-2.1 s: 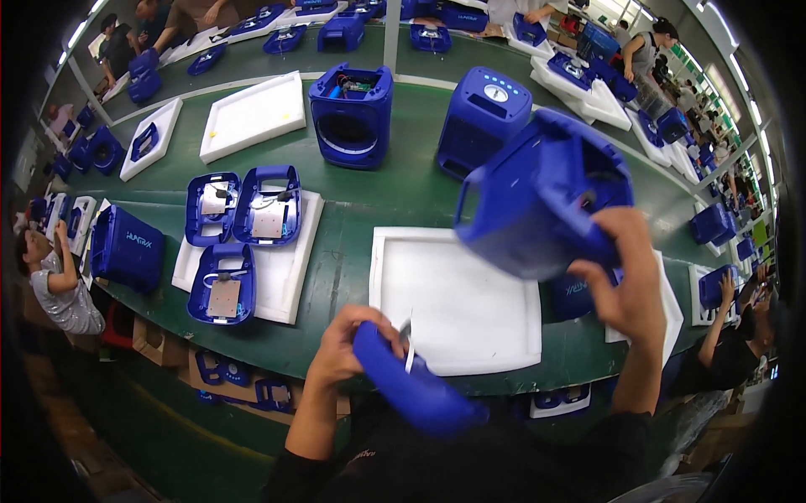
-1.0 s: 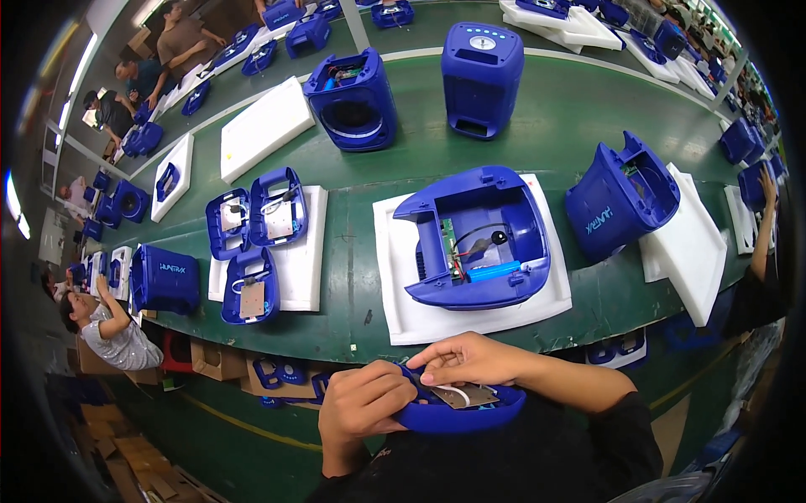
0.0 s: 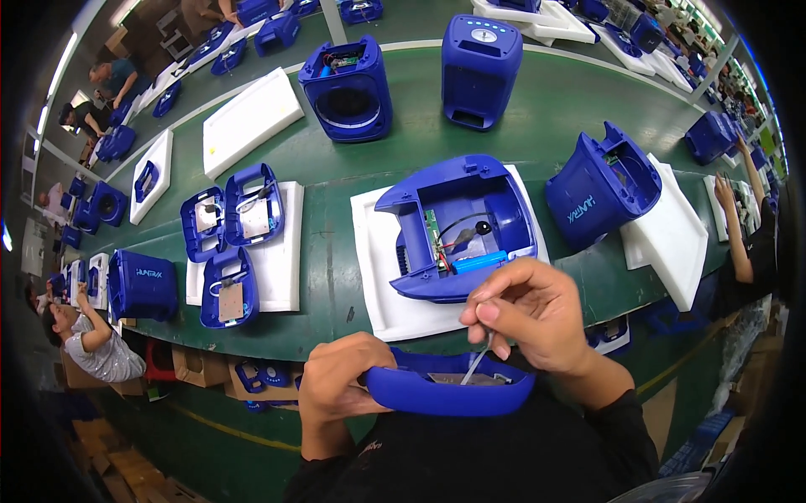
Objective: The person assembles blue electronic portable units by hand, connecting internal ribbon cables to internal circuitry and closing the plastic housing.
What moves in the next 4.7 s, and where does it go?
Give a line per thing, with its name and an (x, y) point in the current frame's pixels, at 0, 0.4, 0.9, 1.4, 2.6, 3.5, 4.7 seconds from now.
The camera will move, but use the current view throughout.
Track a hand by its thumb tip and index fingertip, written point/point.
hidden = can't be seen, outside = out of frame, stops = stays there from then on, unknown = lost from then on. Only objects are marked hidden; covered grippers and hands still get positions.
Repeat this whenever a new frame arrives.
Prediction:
blue top cover with buttons: (450, 386) (469, 319) (471, 318) (471, 321) (474, 309) (474, 306) (461, 250)
left hand: (412, 378)/(390, 362) (406, 334)/(395, 297) (424, 325)/(406, 296) (427, 325)/(407, 294) (430, 322)/(405, 284) (427, 321)/(407, 282) (401, 232)/(367, 190)
right hand: (487, 304)/(480, 289) (441, 200)/(440, 198) (454, 232)/(472, 242) (457, 234)/(469, 243) (459, 224)/(467, 236) (462, 234)/(466, 239) (537, 249)/(533, 180)

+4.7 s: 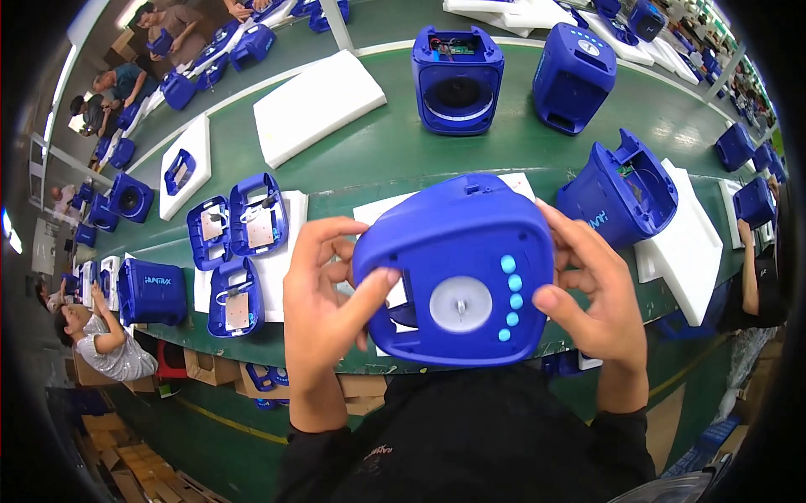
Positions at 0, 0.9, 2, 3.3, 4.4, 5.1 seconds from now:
blue speaker housing: (456, 207) (445, 276) (344, 164) (435, 117) stops
blue top cover with buttons: (456, 287) (440, 242) (315, 134) (424, 65) stops
blue speaker housing: (457, 82) (457, 82) (457, 82) (509, 68) (470, 258) (472, 250)
blue top cover with buttons: (236, 298) (236, 298) (236, 298) (236, 298) (236, 298) (206, 356)
left hand: (389, 271)/(355, 224) (381, 230)/(381, 212) (279, 138)/(289, 134) (252, 345)/(243, 335) (227, 259)/(220, 275) (187, 363)/(175, 344)
right hand: (533, 298)/(537, 213) (498, 220)/(499, 179) (348, 130)/(372, 114) (519, 36)/(542, 22) (506, 329)/(485, 303) (532, 385)/(519, 373)

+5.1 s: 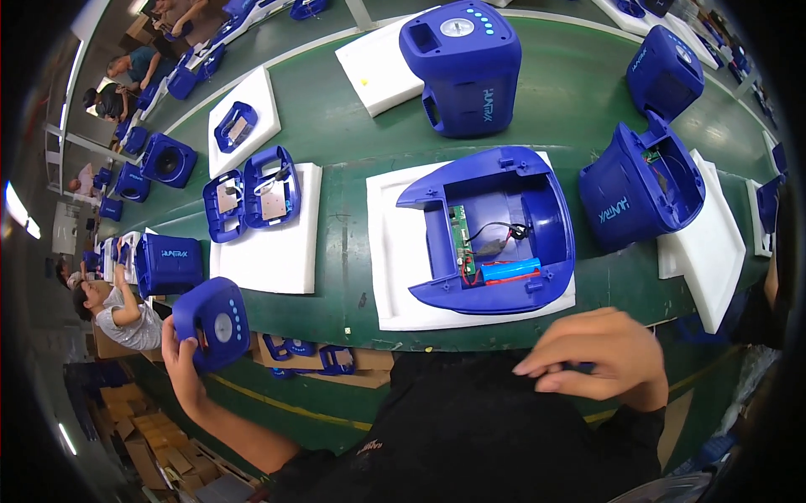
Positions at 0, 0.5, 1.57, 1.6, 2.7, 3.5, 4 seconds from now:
blue top cover with buttons: (212, 324) (375, 391) (367, 384) (367, 385) (478, 349) (502, 324) (494, 322)
left hand: (193, 331)/(183, 312) (341, 392)/(346, 370) (336, 388)/(339, 363) (335, 389)/(338, 363) (425, 339)/(409, 293) (455, 327)/(436, 276) (450, 325)/(432, 276)
right hand: (535, 387)/(524, 372) (405, 345)/(390, 358) (393, 336)/(375, 331) (395, 337)/(377, 331) (491, 248)/(486, 235) (491, 228)/(495, 245) (489, 235)/(493, 250)

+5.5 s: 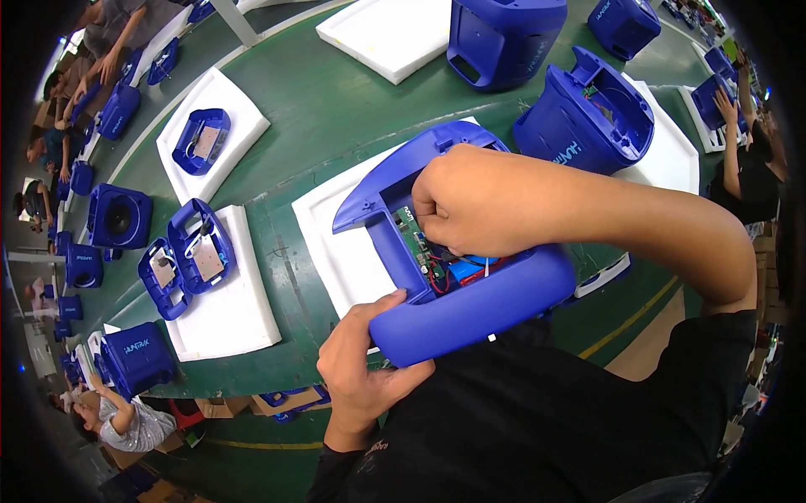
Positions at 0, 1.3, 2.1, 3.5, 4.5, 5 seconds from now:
blue speaker housing: (426, 220) (426, 220) (426, 220) (426, 220) (386, 248) (387, 126)
blue top cover with buttons: (474, 309) (474, 309) (474, 311) (442, 220) (296, 310) (366, 99)
left hand: (421, 340)/(394, 298) (424, 340)/(398, 295) (432, 339)/(398, 296) (360, 215)/(346, 197) (268, 295)/(264, 253) (308, 187)/(295, 162)
right hand: (440, 224)/(447, 225) (437, 224)/(458, 231) (442, 233)/(459, 234) (511, 186)/(493, 141) (373, 382)/(363, 253) (435, 72)/(436, 60)

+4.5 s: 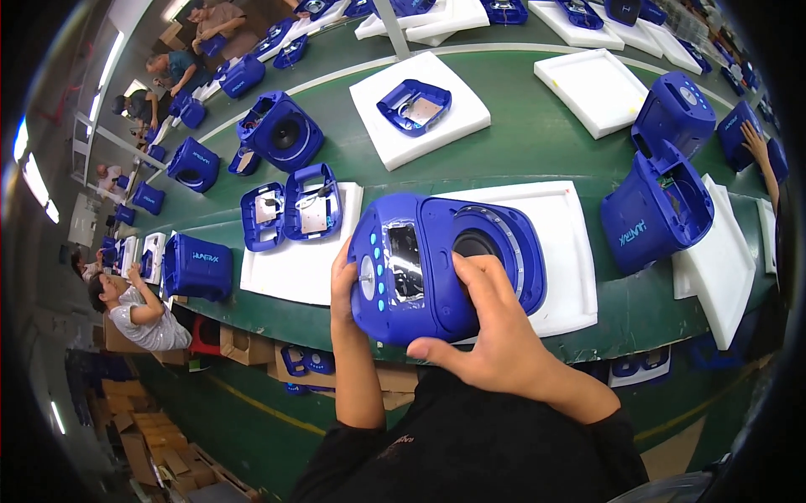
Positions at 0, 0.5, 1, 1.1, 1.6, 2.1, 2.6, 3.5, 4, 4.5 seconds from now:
blue speaker housing: (472, 262) (503, 166) (554, 110) (565, 110) (572, 106) stops
blue top cover with buttons: (384, 270) (487, 139) (554, 66) (567, 65) (577, 65) stops
blue speaker housing: (655, 211) (655, 211) (655, 211) (655, 211) (655, 211) (651, 202) (525, 231) (490, 240) stops
blue top cover with buttons: (414, 107) (414, 107) (414, 107) (414, 107) (434, 109) (432, 105) (341, 272) (420, 370) (380, 372) (393, 350)
left hand: (359, 261)/(370, 231) (432, 190)/(427, 169) (422, 190)/(425, 185) (418, 159)/(422, 148) (398, 121)/(409, 97) (405, 124)/(404, 102) (275, 279)/(272, 254) (398, 385)/(399, 364) (369, 385)/(367, 364) (385, 365)/(385, 336)
right hand: (413, 354)/(455, 251) (553, 134)/(559, 125) (599, 63)/(595, 72) (610, 68)/(606, 80) (647, 221)/(662, 203) (640, 237)/(668, 214) (525, 315)/(535, 274) (438, 341)/(432, 333) (431, 329)/(427, 325) (478, 336)/(475, 324)

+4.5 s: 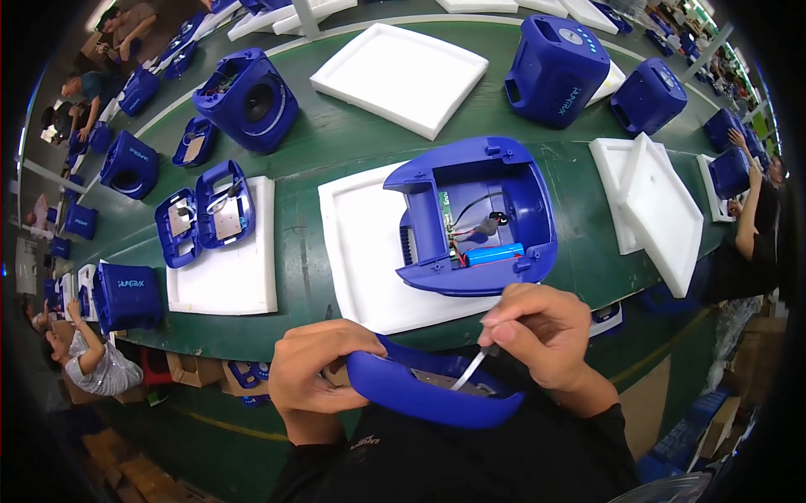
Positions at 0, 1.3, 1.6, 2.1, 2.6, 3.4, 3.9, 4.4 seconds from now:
blue top cover with buttons: (435, 384) (482, 325) (478, 312) (498, 308) (478, 329) (427, 358) (424, 362) (464, 273)
left hand: (382, 381)/(376, 349) (418, 355)/(424, 311) (425, 346)/(423, 304) (431, 344)/(428, 303) (434, 370)/(436, 343) (398, 378)/(405, 354) (397, 372)/(402, 346) (419, 314)/(417, 249)
right hand: (492, 330)/(485, 318) (496, 202)/(481, 159) (497, 207)/(488, 164) (491, 198)/(483, 159) (485, 338)/(474, 335) (446, 314)/(420, 321) (466, 328)/(458, 329) (467, 181)/(469, 186)

